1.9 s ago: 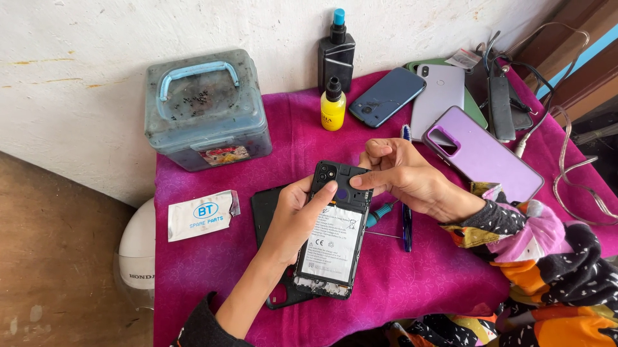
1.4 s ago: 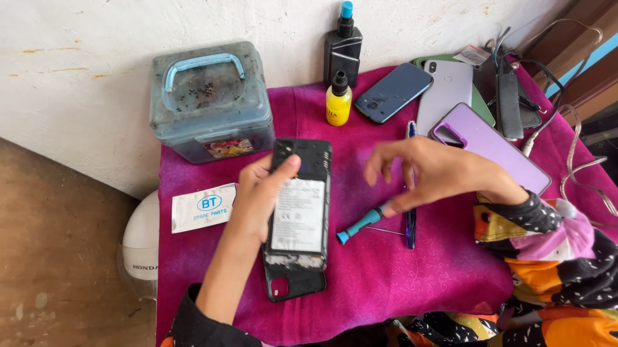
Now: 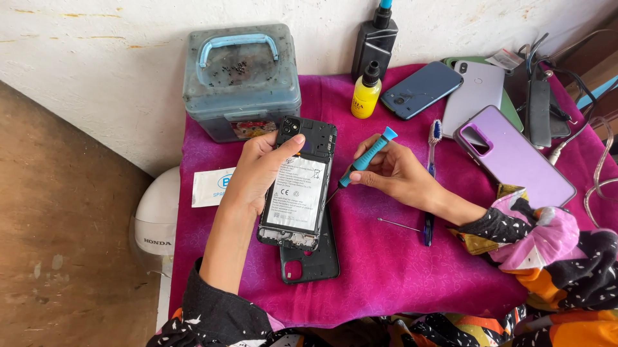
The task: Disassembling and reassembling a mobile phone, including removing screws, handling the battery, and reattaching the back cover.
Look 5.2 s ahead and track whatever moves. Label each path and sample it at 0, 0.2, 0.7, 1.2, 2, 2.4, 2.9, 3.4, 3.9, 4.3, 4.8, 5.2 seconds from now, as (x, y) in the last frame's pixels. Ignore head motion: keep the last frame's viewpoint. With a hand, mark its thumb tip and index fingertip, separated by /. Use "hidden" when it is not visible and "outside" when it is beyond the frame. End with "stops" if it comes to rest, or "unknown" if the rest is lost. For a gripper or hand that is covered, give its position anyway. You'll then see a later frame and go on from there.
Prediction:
opened black smartphone with exposed battery: (297, 183) (300, 185) (303, 188) (328, 206) (327, 206) (328, 206) (325, 206) (325, 207) (338, 219) stops
blue precision screwdriver: (365, 160) (364, 161) (391, 143) (436, 111) (438, 110) (444, 109) (454, 118) (459, 124) (443, 124) (431, 132) (433, 137) (421, 193)
left hand: (312, 139)/(311, 141) (313, 141)/(313, 143) (321, 145)/(319, 148) (354, 166)/(350, 172) (353, 166)/(350, 170) (352, 165)/(349, 170) (350, 161)/(347, 164) (338, 162)/(346, 163) (356, 176)/(357, 134) (360, 181)/(365, 162) (355, 175)/(360, 165) (359, 180)/(364, 172)
right hand: (353, 178)/(354, 156) (352, 180)/(352, 159) (377, 154)/(380, 137) (421, 113)/(427, 106) (417, 114)/(426, 107) (420, 114)/(432, 107) (421, 129)/(444, 112) (428, 134)/(453, 121) (421, 137)/(439, 121) (410, 141)/(424, 126) (406, 151)/(426, 134) (390, 184)/(391, 177)

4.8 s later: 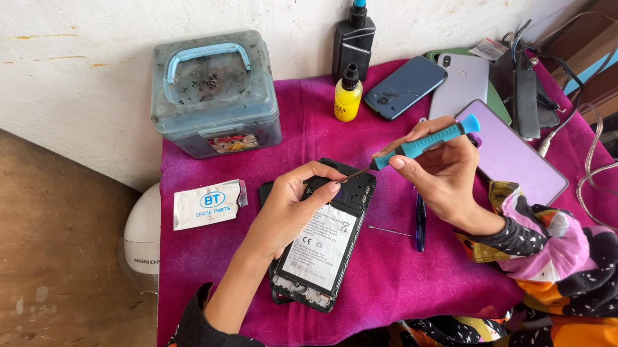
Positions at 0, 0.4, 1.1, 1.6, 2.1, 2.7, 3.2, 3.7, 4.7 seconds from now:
blue precision screwdriver: (417, 147) (408, 209) (386, 220) (427, 156) (423, 163) (412, 190) (429, 172) (430, 163) (464, 127)
left hand: (341, 186)/(346, 175) (345, 191)/(350, 182) (349, 190)/(356, 176) (344, 195)/(343, 150) (338, 188)/(320, 139) (338, 185)/(319, 138) (336, 183)/(317, 137) (337, 186)/(319, 140) (341, 187)/(349, 183)
right hand: (392, 158)/(411, 139) (378, 195)/(377, 187) (359, 191)/(358, 189) (380, 171)/(378, 167) (373, 179)/(372, 176) (369, 176)/(367, 178) (371, 175)/(366, 173) (373, 173)/(369, 170) (459, 133)/(455, 123)

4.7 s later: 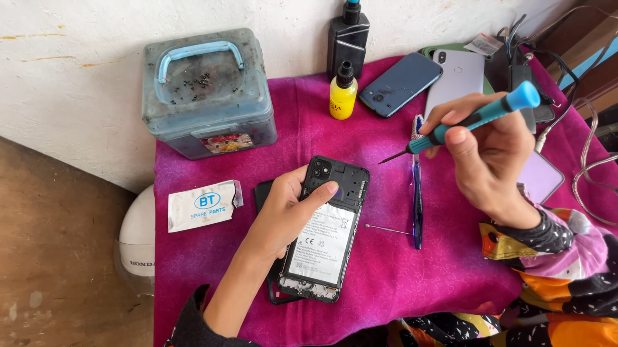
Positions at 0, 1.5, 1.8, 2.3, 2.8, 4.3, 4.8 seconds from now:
blue precision screwdriver: (462, 123) (433, 143) (420, 155) (433, 146) (433, 146) (419, 146) (420, 144)
right hand: (457, 130)/(453, 120) (427, 162)/(434, 97) (416, 165)/(443, 159) (424, 152)/(465, 144) (425, 156)/(449, 138) (433, 147)/(408, 135) (429, 146)/(407, 134)

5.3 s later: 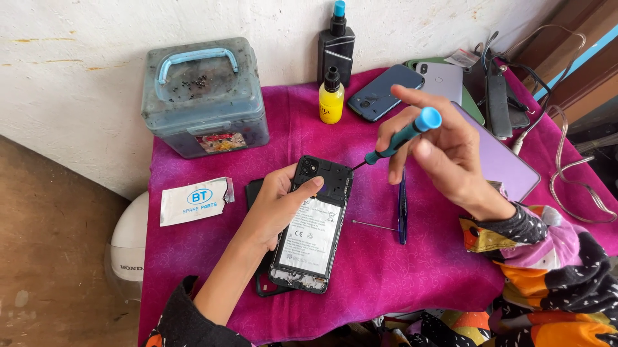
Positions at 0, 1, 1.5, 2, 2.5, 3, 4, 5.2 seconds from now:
blue precision screwdriver: (399, 140) (403, 145) (407, 149) (396, 144) (399, 152) (404, 153) (407, 149) (405, 154)
right hand: (418, 144)/(400, 90) (396, 150)/(398, 141) (388, 158)/(406, 146) (395, 152)/(383, 131) (391, 162)/(391, 148) (389, 167)/(408, 148) (391, 166)/(405, 142) (389, 169)/(433, 155)

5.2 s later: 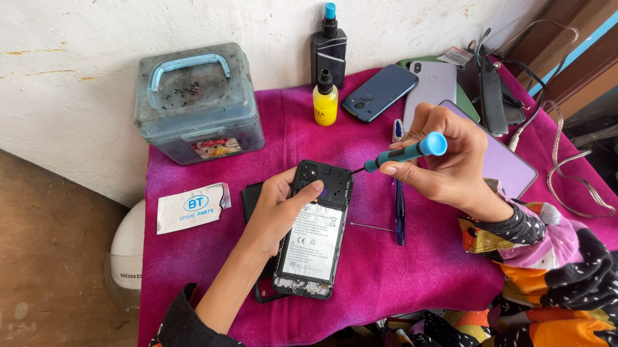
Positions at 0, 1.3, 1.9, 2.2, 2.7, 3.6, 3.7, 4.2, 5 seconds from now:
opened black smartphone with exposed battery: (314, 229) (317, 223) (318, 223) (322, 222) (311, 214) (261, 190) (262, 191) (265, 194) (302, 224)
blue precision screwdriver: (399, 155) (414, 150) (374, 128) (367, 145) (365, 137) (336, 171) (337, 171) (335, 173) (382, 124)
left hand: (324, 185)/(329, 184) (325, 183)/(326, 182) (337, 182)/(335, 176) (338, 178)/(336, 174) (312, 169)/(320, 170) (256, 146)/(262, 148) (258, 145)/(264, 147) (263, 149)/(268, 149) (313, 180)/(320, 175)
right hand: (383, 170)/(428, 155) (397, 166)/(425, 143) (359, 143)/(359, 143) (346, 170)/(348, 161) (349, 155)/(345, 153) (335, 167)/(332, 161) (336, 169)/(332, 161) (332, 173)/(329, 162) (393, 107)/(382, 119)

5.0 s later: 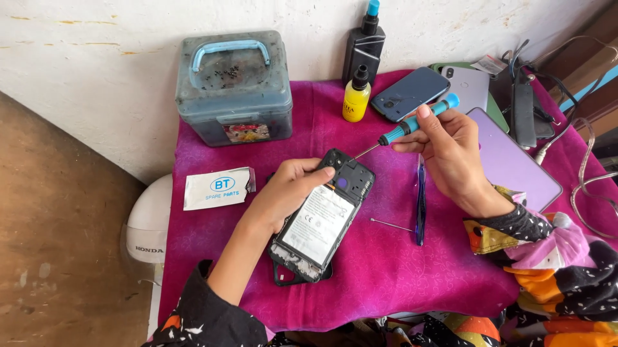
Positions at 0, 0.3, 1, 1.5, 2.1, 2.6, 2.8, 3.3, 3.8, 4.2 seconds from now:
opened black smartphone with exposed battery: (322, 215) (333, 226) (334, 227) (335, 226) (334, 225) (336, 227) (336, 227) (335, 227) (337, 225) (341, 227)
blue precision screwdriver: (409, 125) (412, 124) (411, 126) (413, 127) (417, 126) (429, 138) (427, 140) (425, 144) (385, 114) (378, 118)
left hand: (337, 173)/(344, 169) (348, 191)/(352, 158) (350, 193)/(356, 157) (350, 190)/(359, 157) (349, 189)/(358, 160) (351, 191)/(359, 162) (351, 191)/(358, 163) (350, 191)/(358, 164) (350, 183)/(361, 172) (356, 186)/(365, 173)
right hand: (422, 110)/(410, 120) (423, 107)/(411, 116) (423, 108)/(412, 115) (421, 109)/(411, 118) (425, 112)/(418, 117) (439, 132)/(433, 128) (437, 134)/(433, 127) (423, 143)/(424, 135) (373, 125)/(366, 90) (368, 134)/(392, 114)

